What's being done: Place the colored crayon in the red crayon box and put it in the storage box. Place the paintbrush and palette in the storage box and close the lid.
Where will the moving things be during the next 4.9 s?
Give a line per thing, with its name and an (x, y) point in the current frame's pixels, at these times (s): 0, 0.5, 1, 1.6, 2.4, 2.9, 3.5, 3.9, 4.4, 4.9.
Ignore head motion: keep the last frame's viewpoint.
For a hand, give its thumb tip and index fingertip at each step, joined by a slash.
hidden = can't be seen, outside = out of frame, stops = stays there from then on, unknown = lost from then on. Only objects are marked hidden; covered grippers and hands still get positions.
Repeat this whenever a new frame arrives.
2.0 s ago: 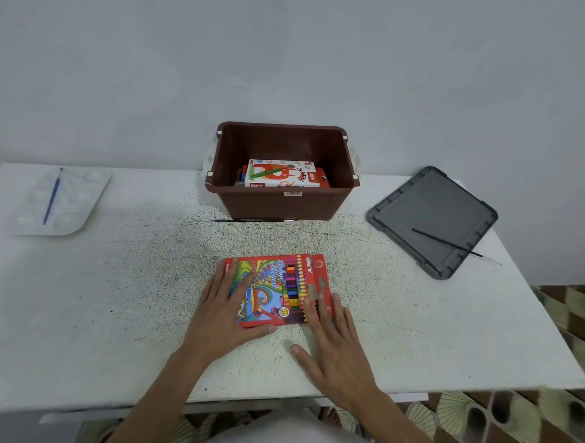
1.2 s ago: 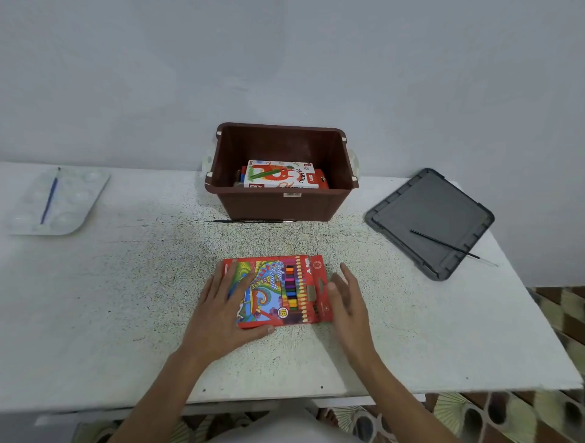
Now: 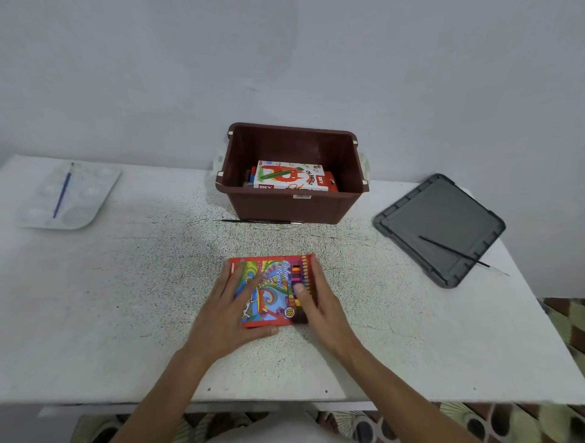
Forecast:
red crayon box: (271, 290) (271, 291) (278, 292) (301, 204) (292, 172) stops
black paintbrush: (462, 255) (462, 255) (462, 255) (462, 255) (462, 255) (462, 255) (462, 255) (454, 251) (462, 251) (405, 254)
left hand: (278, 328)/(259, 273) (277, 329)/(260, 270) (257, 280)/(253, 269) (262, 185)/(264, 179) (282, 156)/(274, 156) (288, 174)/(275, 165) (336, 202)/(339, 198) (366, 265)/(360, 254) (366, 273)/(357, 260) (339, 272)/(339, 262)
right hand: (291, 284)/(309, 252) (296, 282)/(309, 255) (320, 282)/(324, 260) (350, 185)/(356, 164) (303, 144)/(315, 142) (309, 153)/(320, 142) (417, 200)/(412, 195) (470, 264)/(459, 250) (474, 261)/(465, 257) (404, 257)/(408, 256)

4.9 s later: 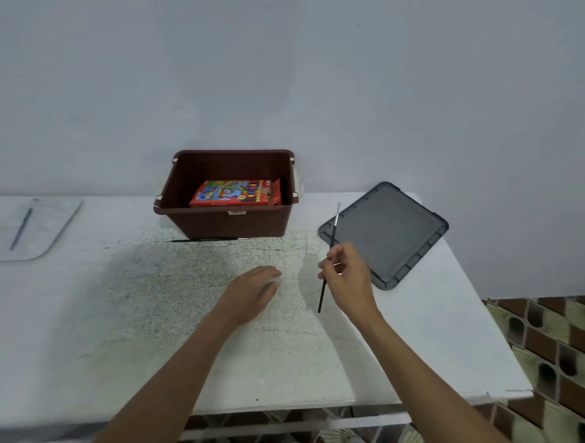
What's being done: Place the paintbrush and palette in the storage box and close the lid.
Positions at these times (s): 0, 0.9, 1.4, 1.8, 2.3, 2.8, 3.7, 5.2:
black paintbrush: (329, 258) (245, 270) (244, 268) (233, 272) (227, 271) (200, 247) (69, 239) hidden
black paintbrush: (214, 239) (214, 249) (227, 254) (232, 277) (235, 275) (208, 245) hidden hidden
blue paintbrush: (22, 226) (22, 226) (22, 226) (22, 226) (22, 226) (22, 226) (18, 216) (246, 262)
left hand: (275, 281)/(279, 272) (178, 257)/(184, 253) (203, 273)/(205, 270) (218, 293)/(220, 291) (207, 304)/(213, 298) (150, 279)/(157, 276) (9, 230)/(14, 232) (223, 297)/(228, 294)
right hand: (327, 261)/(328, 260) (236, 272)/(233, 266) (237, 264)/(236, 264) (231, 263)/(225, 260) (219, 270)/(215, 272) (190, 253)/(189, 264) (40, 228)/(33, 240) (233, 258)/(226, 267)

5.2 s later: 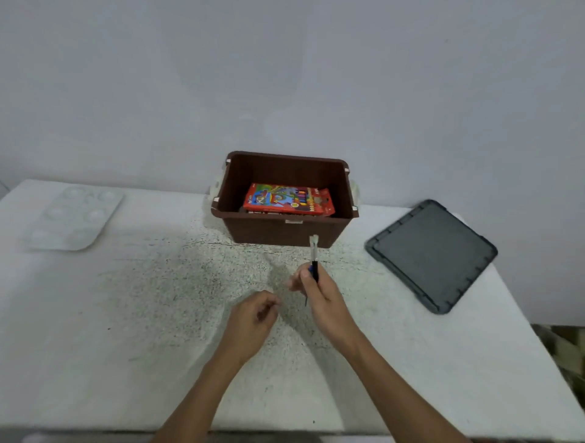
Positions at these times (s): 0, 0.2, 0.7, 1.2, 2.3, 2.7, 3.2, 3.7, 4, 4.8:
brown storage box: (285, 200) (285, 200) (285, 200) (288, 201) (286, 285) stops
blue paintbrush: (312, 277) (325, 294) (356, 219) (358, 206) (387, 317) (377, 286) (318, 258) (291, 249) (283, 264) (283, 256)
left hand: (276, 308)/(284, 306) (280, 317)/(289, 313) (236, 228)/(242, 217) (223, 200)/(226, 190) (198, 306)/(198, 272) (223, 302)/(217, 274) (298, 276)/(305, 250) (267, 247)/(273, 238) (271, 259)/(278, 254) (268, 258)/(272, 249)
right hand: (301, 271)/(293, 281) (312, 292)/(304, 300) (342, 218)/(335, 232) (350, 207)/(353, 216) (375, 313)/(373, 319) (364, 281)/(357, 292) (322, 226)/(299, 218) (327, 240)/(334, 211) (304, 266)/(290, 253) (290, 270)/(294, 262)

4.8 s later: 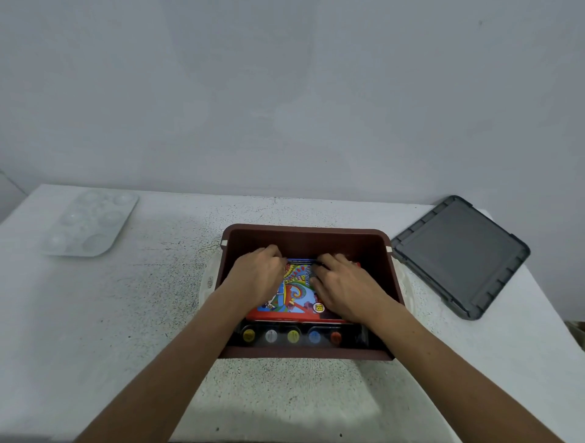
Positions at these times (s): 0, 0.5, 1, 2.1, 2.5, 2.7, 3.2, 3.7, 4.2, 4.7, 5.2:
white paint palette: (90, 223) (90, 223) (90, 223) (118, 222) (196, 214) (262, 217) (331, 244) (318, 280) (310, 292) (307, 291) (307, 295)
left hand: (285, 263)/(290, 253) (234, 239)/(246, 232) (57, 228)/(67, 218) (66, 245)/(75, 228) (130, 212)/(132, 207) (201, 212)/(208, 203) (271, 236)/(271, 225) (259, 282)/(263, 278) (249, 304)/(275, 288) (249, 313)/(269, 277) (302, 317)/(274, 278)
right hand: (310, 276)/(312, 266) (260, 243)/(260, 234) (115, 225)/(131, 222) (144, 192)/(144, 195) (237, 198)/(230, 189) (313, 212)/(304, 194) (389, 243)/(390, 241) (373, 291)/(359, 282) (367, 310)/(338, 290) (342, 318)/(332, 281) (324, 324)/(333, 288)

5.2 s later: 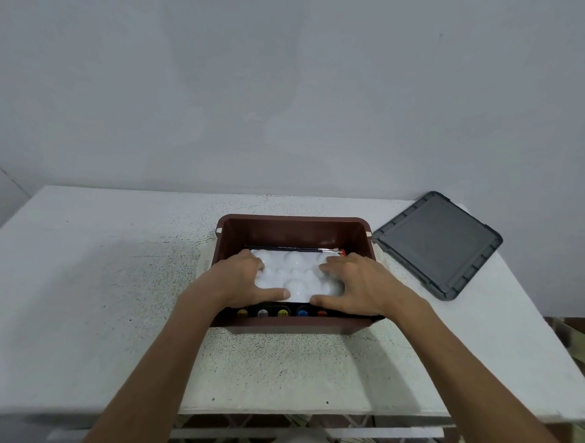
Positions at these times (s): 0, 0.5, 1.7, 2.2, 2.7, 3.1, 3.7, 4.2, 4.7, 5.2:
gray plastic lid: (438, 244) (438, 244) (431, 246) (433, 244) (442, 217) (397, 175) (293, 162) (288, 217) (297, 247) (296, 267)
left hand: (289, 292)/(265, 262) (317, 253)/(309, 242) (429, 253)/(430, 252) (421, 248)/(407, 234) (426, 219)/(406, 196) (352, 182)/(334, 155) (194, 167)/(196, 148) (158, 198)/(201, 196) (218, 235)/(212, 218) (217, 260)/(220, 236)
right hand: (310, 298)/(319, 270) (346, 244)/(343, 233) (485, 248)/(492, 223) (506, 242)/(499, 244) (530, 226)/(517, 220) (482, 204)/(488, 178) (373, 194)/(370, 174) (407, 198)/(374, 200) (372, 239)/(369, 227) (375, 267)/(361, 247)

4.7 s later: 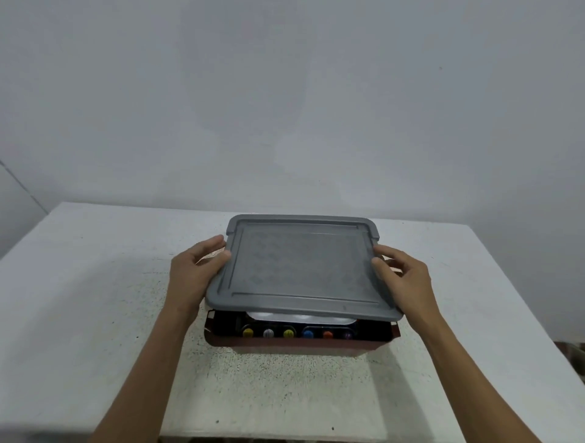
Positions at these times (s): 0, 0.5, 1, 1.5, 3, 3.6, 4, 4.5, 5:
gray plastic lid: (303, 266) (301, 288) (303, 290) (296, 290) (294, 291) (300, 290) (299, 290) (305, 289) (304, 291)
left hand: (227, 254)/(222, 237) (225, 278)/(228, 254) (254, 274)/(235, 259) (347, 276)/(339, 241) (357, 268)/(365, 245) (315, 266)/(303, 228) (258, 271)/(232, 234) (224, 257)/(214, 238) (207, 269)/(228, 280)
right hand: (377, 260)/(374, 248) (380, 288)/(367, 268) (379, 293)/(371, 271) (375, 296)/(368, 271) (385, 288)/(379, 274) (367, 260)/(369, 246) (332, 246)/(349, 226) (255, 252)/(267, 223) (245, 258)/(237, 228)

